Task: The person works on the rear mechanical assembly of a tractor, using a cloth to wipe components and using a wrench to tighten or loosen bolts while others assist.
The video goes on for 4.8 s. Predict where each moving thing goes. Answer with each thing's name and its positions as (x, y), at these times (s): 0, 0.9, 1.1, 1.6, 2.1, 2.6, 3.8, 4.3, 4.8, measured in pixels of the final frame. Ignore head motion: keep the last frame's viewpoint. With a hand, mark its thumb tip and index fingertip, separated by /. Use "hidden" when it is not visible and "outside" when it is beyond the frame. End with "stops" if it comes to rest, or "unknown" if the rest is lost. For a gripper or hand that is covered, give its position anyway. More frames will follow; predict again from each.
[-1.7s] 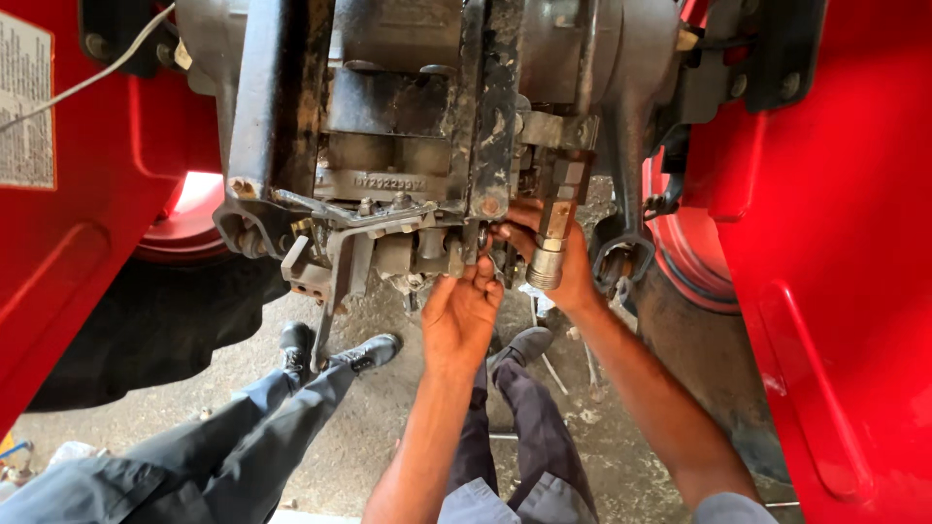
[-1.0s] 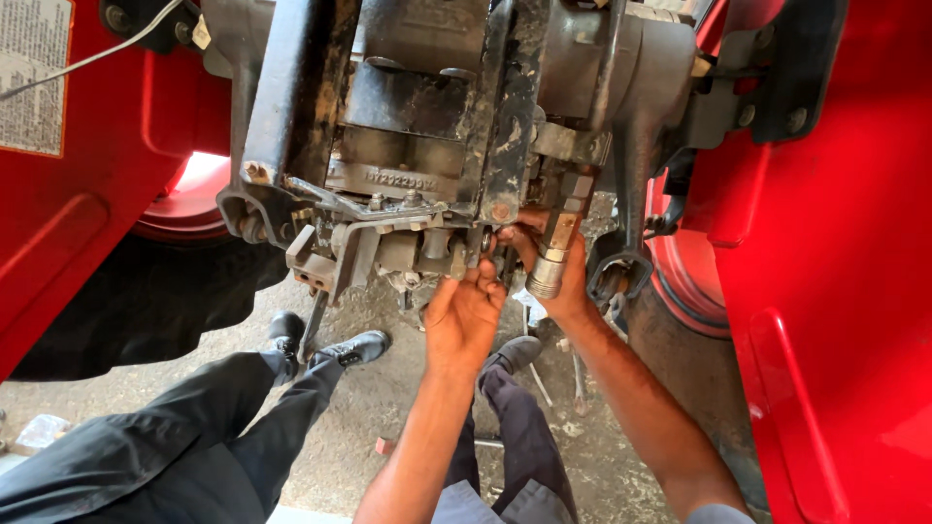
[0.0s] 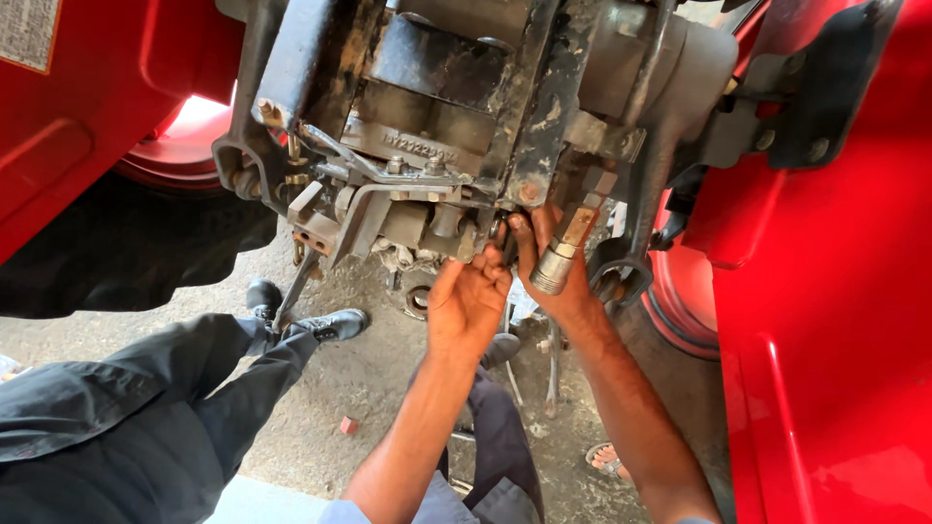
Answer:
dirty white cloth rag: (396, 258) (396, 258) (396, 258) (396, 258) (396, 258) (396, 258) (396, 258) (396, 258) (509, 235)
left hand: (457, 256)/(470, 239) (450, 251)/(464, 228) (459, 246)/(478, 224) (458, 250)/(474, 223) (459, 249)/(475, 226) (458, 250)/(473, 237) (457, 245)/(476, 233) (478, 241)/(496, 232) (496, 244)/(499, 218)
right hand: (518, 216)/(519, 205) (518, 213)/(519, 200) (520, 207)/(527, 215) (521, 204)/(520, 214) (522, 207)/(523, 205) (523, 212)/(525, 208) (526, 194)/(520, 211) (536, 180)/(528, 204) (545, 259)/(550, 242)

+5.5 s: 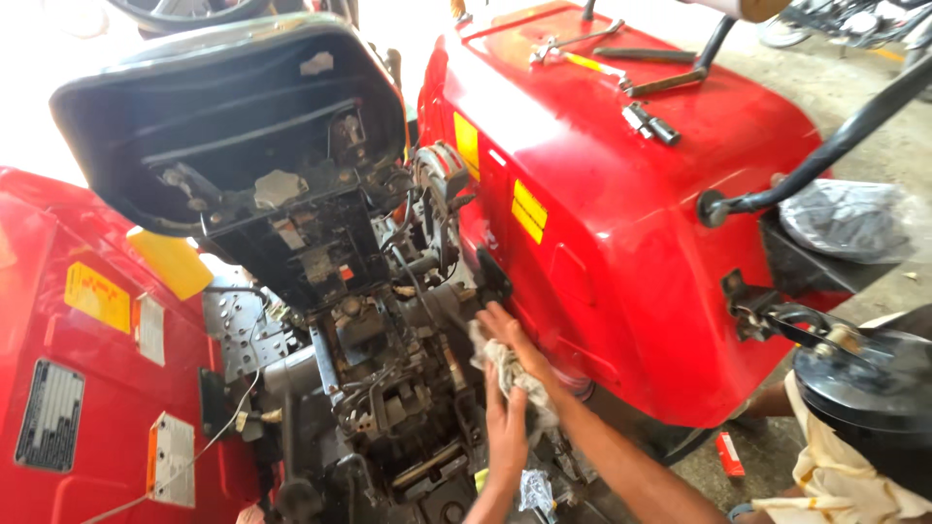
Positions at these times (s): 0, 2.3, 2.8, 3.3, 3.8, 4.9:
dirty white cloth rag: (510, 376) (372, 390) (357, 386) (346, 389) (341, 399) (337, 398)
ring wrench with yellow handle: (588, 63) hidden (494, 419) (485, 441) (470, 422) (462, 408)
left hand: (495, 382)/(481, 358) (400, 384)/(405, 366) (397, 351)/(394, 344) (391, 354)/(386, 355) (384, 359)/(378, 361) (383, 356)/(378, 361)

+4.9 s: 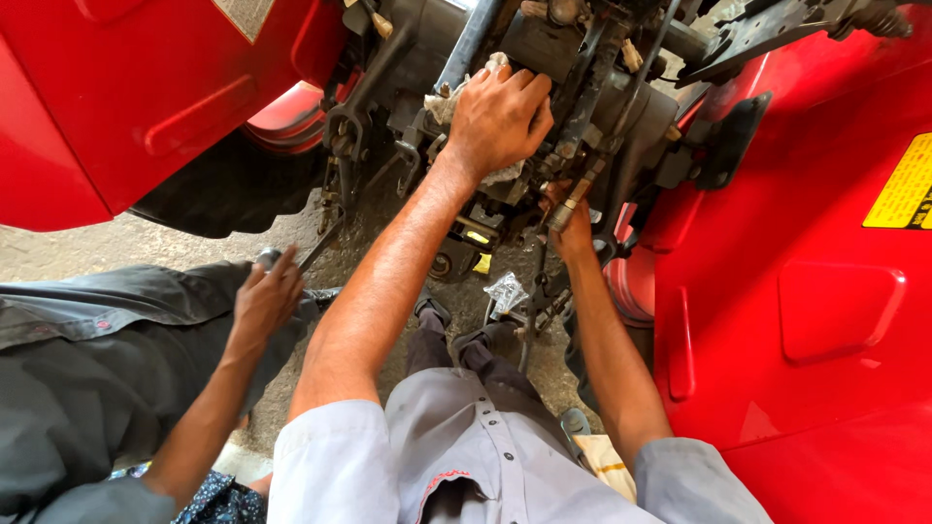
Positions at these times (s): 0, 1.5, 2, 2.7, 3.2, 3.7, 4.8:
ring wrench with yellow handle: (545, 221) (546, 213) (537, 226) (531, 235) (543, 211) (545, 212) (539, 262)
left hand: (544, 100)/(533, 100) (547, 99)/(536, 97) (545, 97)/(535, 94) (545, 95)/(536, 89) (547, 94)/(544, 82) (547, 94)/(542, 84) (555, 97)/(548, 88)
right hand: (552, 188)/(556, 188) (551, 185)/(555, 182) (552, 185)/(552, 182) (550, 185)/(551, 185) (549, 180)/(553, 179) (551, 184)/(554, 182) (538, 239)/(541, 231)

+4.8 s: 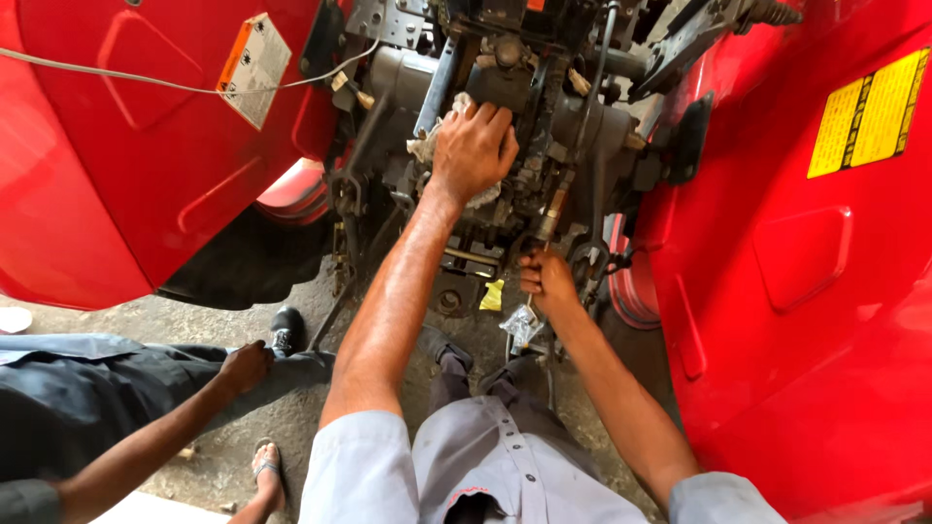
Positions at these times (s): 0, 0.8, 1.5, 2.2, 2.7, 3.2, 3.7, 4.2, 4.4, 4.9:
ring wrench with yellow handle: (534, 279) (523, 243) (529, 249) (519, 239) (518, 241) (515, 252) (511, 264) (521, 268) (515, 257) (515, 296)
left hand: (509, 127)/(502, 121) (501, 156)/(528, 135) (509, 161)/(526, 134) (513, 150)/(514, 131) (508, 156)/(507, 137) (502, 163)/(509, 136) (500, 159)/(497, 150) (510, 169)/(503, 161) stops
right hand: (528, 259)/(530, 251) (518, 252)/(517, 244) (519, 237)/(518, 237) (515, 248)/(514, 240) (511, 238)/(519, 227) (507, 232)/(505, 218) (518, 221)/(508, 211) (529, 239)/(522, 236) (525, 233)/(520, 223) (535, 239)/(523, 239)

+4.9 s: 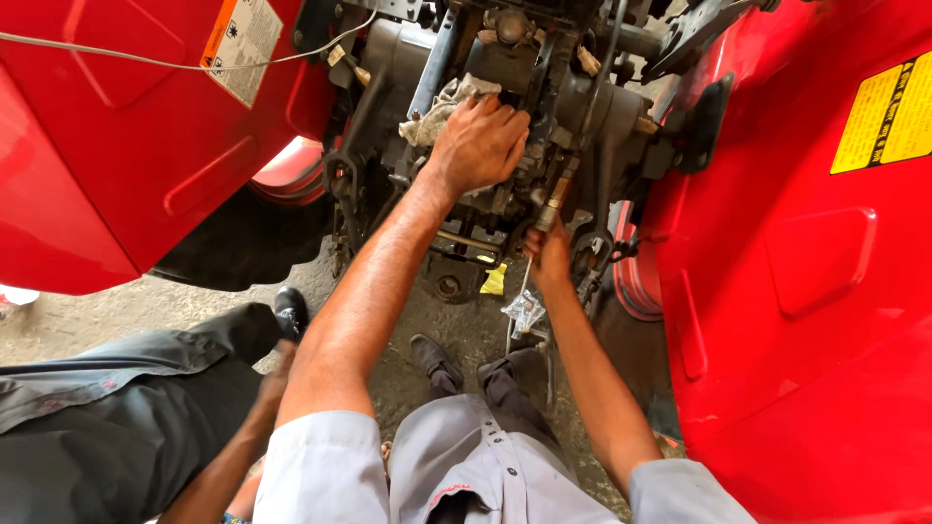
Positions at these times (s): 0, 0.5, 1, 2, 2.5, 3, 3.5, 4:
ring wrench with yellow handle: (527, 271) (530, 223) (525, 261) (533, 221) (527, 229) (528, 247) (527, 232) (523, 253)
left hand: (522, 133)/(518, 122) (523, 132)/(520, 122) (523, 132)/(518, 125) (523, 132)/(519, 120) (506, 213)/(509, 195) (527, 257)/(529, 276) (525, 252)/(528, 256) (521, 273)/(525, 288)
right hand: (551, 211)/(538, 211) (537, 204)/(531, 193) (549, 209)/(531, 203) (533, 193)/(532, 191) stops

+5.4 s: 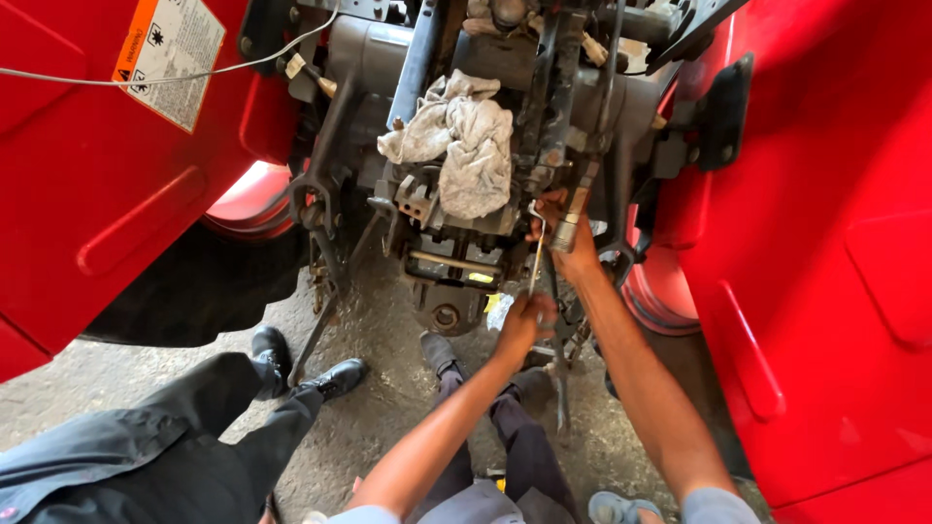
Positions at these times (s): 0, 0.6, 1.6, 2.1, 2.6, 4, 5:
dirty white cloth rag: (459, 141) (459, 141) (459, 141) (459, 141) (459, 141) (415, 111) (406, 115)
ring wrench with yellow handle: (539, 256) (534, 271) (536, 239) (527, 289) (542, 242) (535, 280) (530, 222)
left hand: (536, 301)/(545, 306) (538, 303)/(559, 315) (544, 268)/(547, 271) (527, 332)/(541, 354) (549, 255)/(554, 258) (531, 105)/(505, 106) (518, 99)/(496, 109)
right hand: (541, 208)/(544, 206) (547, 210)/(535, 206) (531, 203)/(538, 201) (541, 216)/(530, 215) (539, 208)/(542, 205) (534, 251)/(527, 251) (517, 232)/(527, 219)

